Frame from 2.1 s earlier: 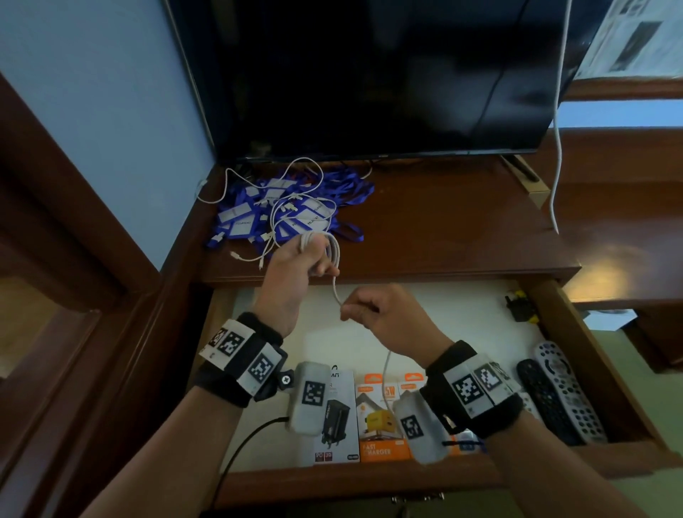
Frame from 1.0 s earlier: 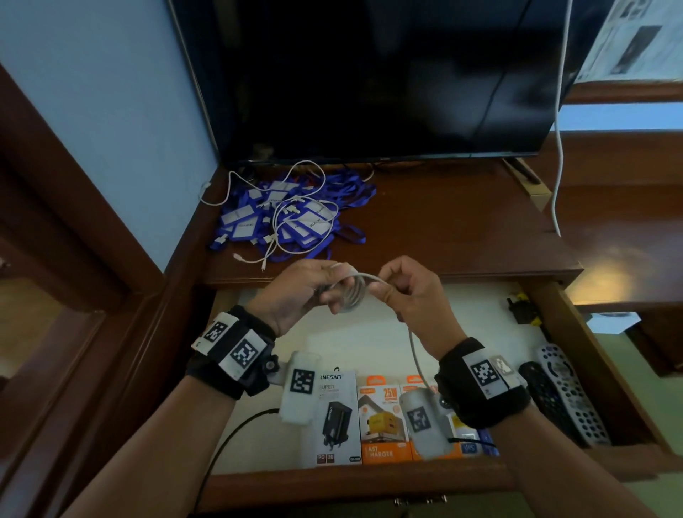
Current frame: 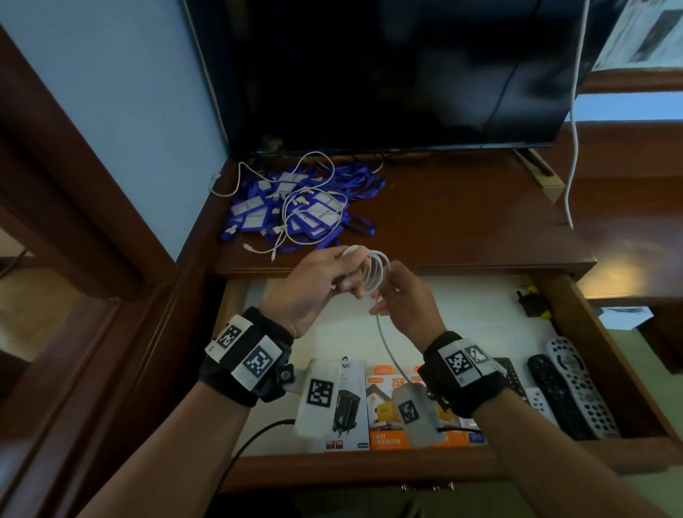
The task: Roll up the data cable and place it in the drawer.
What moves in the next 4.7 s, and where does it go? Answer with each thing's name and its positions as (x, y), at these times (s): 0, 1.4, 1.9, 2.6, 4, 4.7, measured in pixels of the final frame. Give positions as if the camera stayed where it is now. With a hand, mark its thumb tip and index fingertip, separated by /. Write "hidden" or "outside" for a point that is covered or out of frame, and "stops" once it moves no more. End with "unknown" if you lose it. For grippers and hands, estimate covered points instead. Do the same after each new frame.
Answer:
white data cable: (372, 271) (302, 228) (326, 243) (329, 239) (353, 271) (369, 276)
left hand: (359, 247)/(367, 270) (275, 213)/(288, 227) (300, 226)/(312, 240) (314, 227)/(326, 237) (351, 264)/(365, 267) (366, 272)/(382, 279)
right hand: (380, 283)/(376, 285) (372, 319)/(388, 296) (381, 298)/(392, 294) (379, 322)/(376, 327) (391, 256)/(385, 275) (372, 287)/(363, 274)

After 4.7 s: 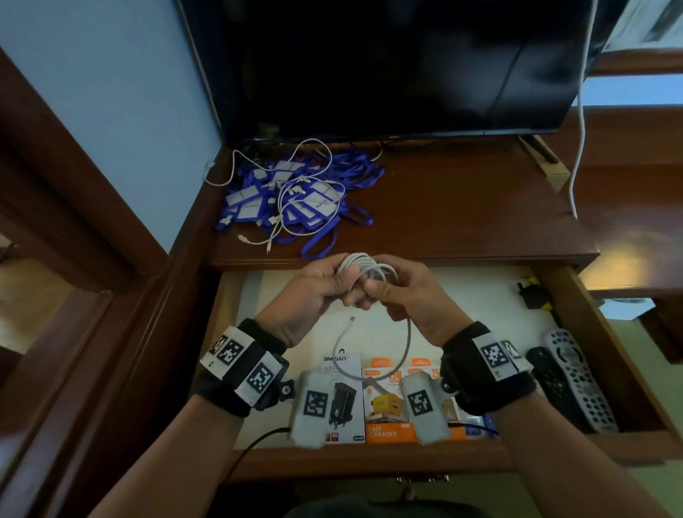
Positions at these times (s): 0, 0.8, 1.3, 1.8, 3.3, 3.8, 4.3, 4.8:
white data cable: (363, 270) (363, 291) (364, 291) (365, 295) (356, 300) (362, 315) (366, 311) (364, 306)
left hand: (359, 266)/(376, 273) (365, 280)/(367, 261) (364, 287)/(370, 285) (362, 274)/(363, 299) (355, 286)/(356, 303) (362, 289)/(373, 309) (376, 304)/(371, 305) (362, 301)/(363, 290)
right hand: (365, 282)/(357, 268) (374, 290)/(374, 296) (370, 283)/(371, 289) (365, 292)/(369, 295) (368, 326)/(368, 332) (373, 300)/(382, 286) (377, 308)/(376, 313) (369, 298)/(377, 309)

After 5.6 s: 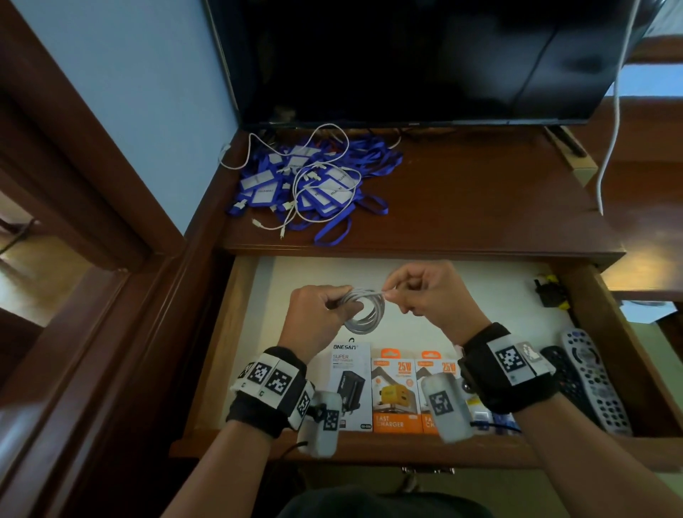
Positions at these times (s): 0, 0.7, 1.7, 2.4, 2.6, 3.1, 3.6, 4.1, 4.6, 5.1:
white data cable: (364, 311) (373, 324) (367, 321) (377, 314) (371, 315) (352, 295) (374, 301) (374, 301) (374, 307) (382, 318)
left hand: (360, 305)/(359, 302) (368, 316)/(372, 308) (364, 310)/(367, 302) (367, 307)/(378, 294) (360, 306)/(366, 293) (348, 290)/(351, 280) (375, 299)/(374, 300) (373, 304)/(375, 305) (361, 313)/(372, 308) (371, 317)/(378, 317)
right hand: (385, 294)/(387, 293) (388, 298)/(380, 298) (370, 320)/(372, 328) (370, 334)/(372, 314) (374, 342)/(367, 316) (383, 325)/(391, 330) (393, 322)/(388, 316) (380, 308)/(378, 311) (376, 326)/(367, 311) (392, 348)/(379, 338)

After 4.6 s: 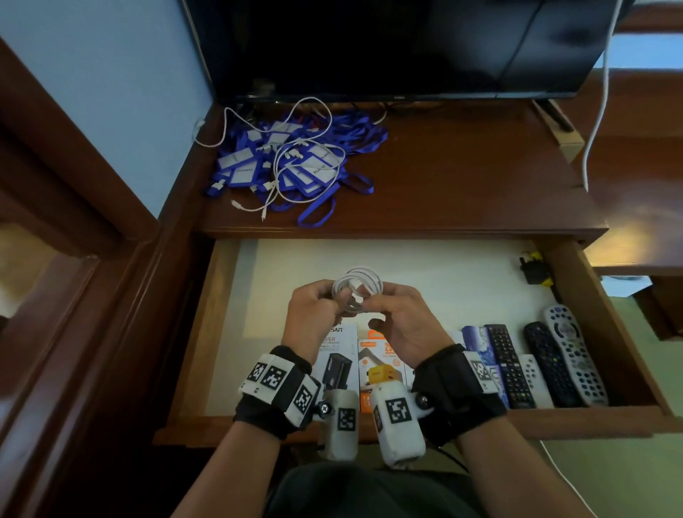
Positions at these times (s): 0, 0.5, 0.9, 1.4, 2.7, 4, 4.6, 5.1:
white data cable: (357, 289) (366, 301) (375, 292) (406, 279) (253, 355) (229, 390) stops
white data cable: (306, 172) (306, 172) (306, 172) (306, 172) (306, 172) (319, 169) (389, 111) (426, 151)
left hand: (345, 296)/(355, 290) (355, 300)/(362, 299) (358, 291)/(366, 288) (366, 263)/(387, 277) (248, 356)/(245, 351) (269, 325)/(266, 320) (361, 128)/(361, 147) (337, 136)/(341, 154)
right hand: (360, 309)/(351, 293) (376, 330)/(363, 321) (378, 305)/(374, 304) (407, 281)/(402, 289) (285, 222)/(294, 194) (336, 191)/(343, 205) (411, 90)/(409, 108) (535, 146)/(527, 156)

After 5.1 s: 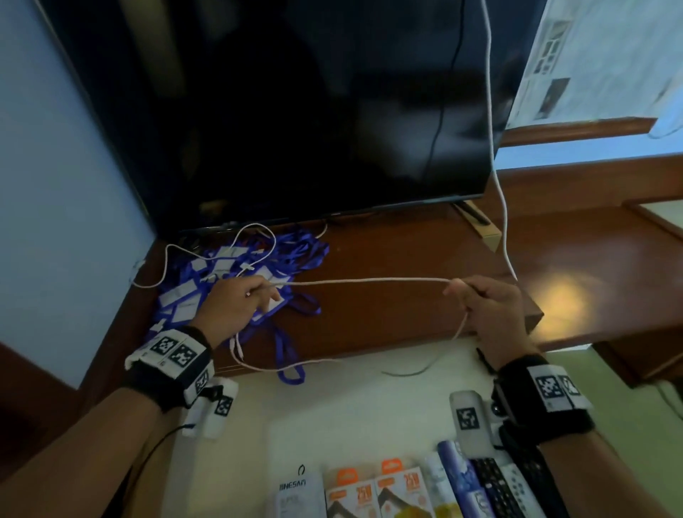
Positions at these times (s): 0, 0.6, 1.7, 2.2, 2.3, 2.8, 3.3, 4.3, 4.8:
white data cable: (361, 280) (380, 331) (315, 373) (295, 367) (297, 365) (291, 411) (300, 409) (256, 367) (238, 319)
left hand: (271, 285)/(277, 301) (241, 320)/(261, 333) (290, 395)/(304, 420) (180, 372)/(207, 396) (173, 362)/(210, 380) (261, 381)/(286, 391) (279, 413)/(287, 464) (176, 388)/(177, 447) (144, 328)/(181, 346)
right hand: (452, 281)/(446, 293) (474, 354)/(493, 369) (318, 408)/(314, 372) (331, 419)/(345, 421) (337, 418)/(351, 425) (292, 432)/(300, 444) (297, 411)/(308, 412) (288, 417)/(301, 436) (264, 410)/(277, 426)

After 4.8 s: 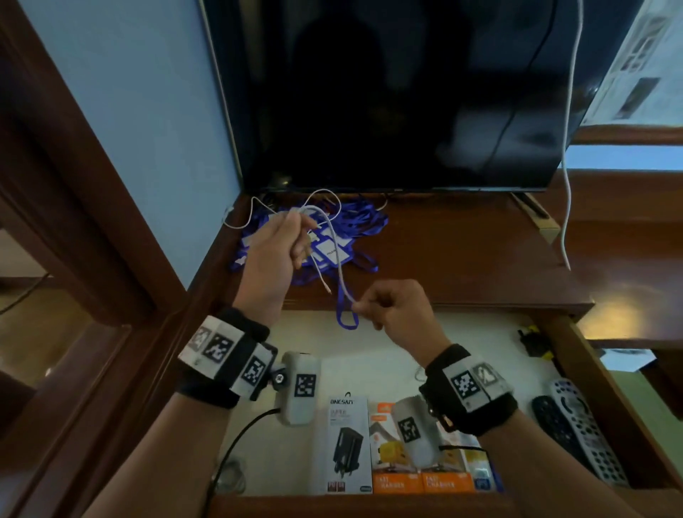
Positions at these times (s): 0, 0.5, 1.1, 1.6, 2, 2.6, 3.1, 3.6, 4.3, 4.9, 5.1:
white data cable: (332, 240) (349, 261) (356, 281) (347, 303) (299, 263) (314, 268) (306, 255) (338, 283) (322, 294) (302, 298) (308, 312)
left hand: (291, 214)/(315, 230) (344, 239)/(359, 263) (354, 246)/(348, 278) (346, 272)/(345, 294) (279, 238)/(274, 254) (300, 234)/(323, 242) (271, 227)/(297, 243) (326, 257)/(342, 278) (297, 268)/(318, 292) (272, 280)/(291, 289) (288, 293)/(306, 304)
right hand: (352, 304)/(364, 312) (362, 259)/(361, 280) (365, 253)/(360, 275) (352, 272)/(354, 292) (383, 306)/(390, 311) (345, 311)/(349, 322) (371, 285)/(369, 307) (367, 275)/(366, 298) (371, 312)/(372, 331) (375, 362)/(379, 372) (376, 378)/(383, 397)

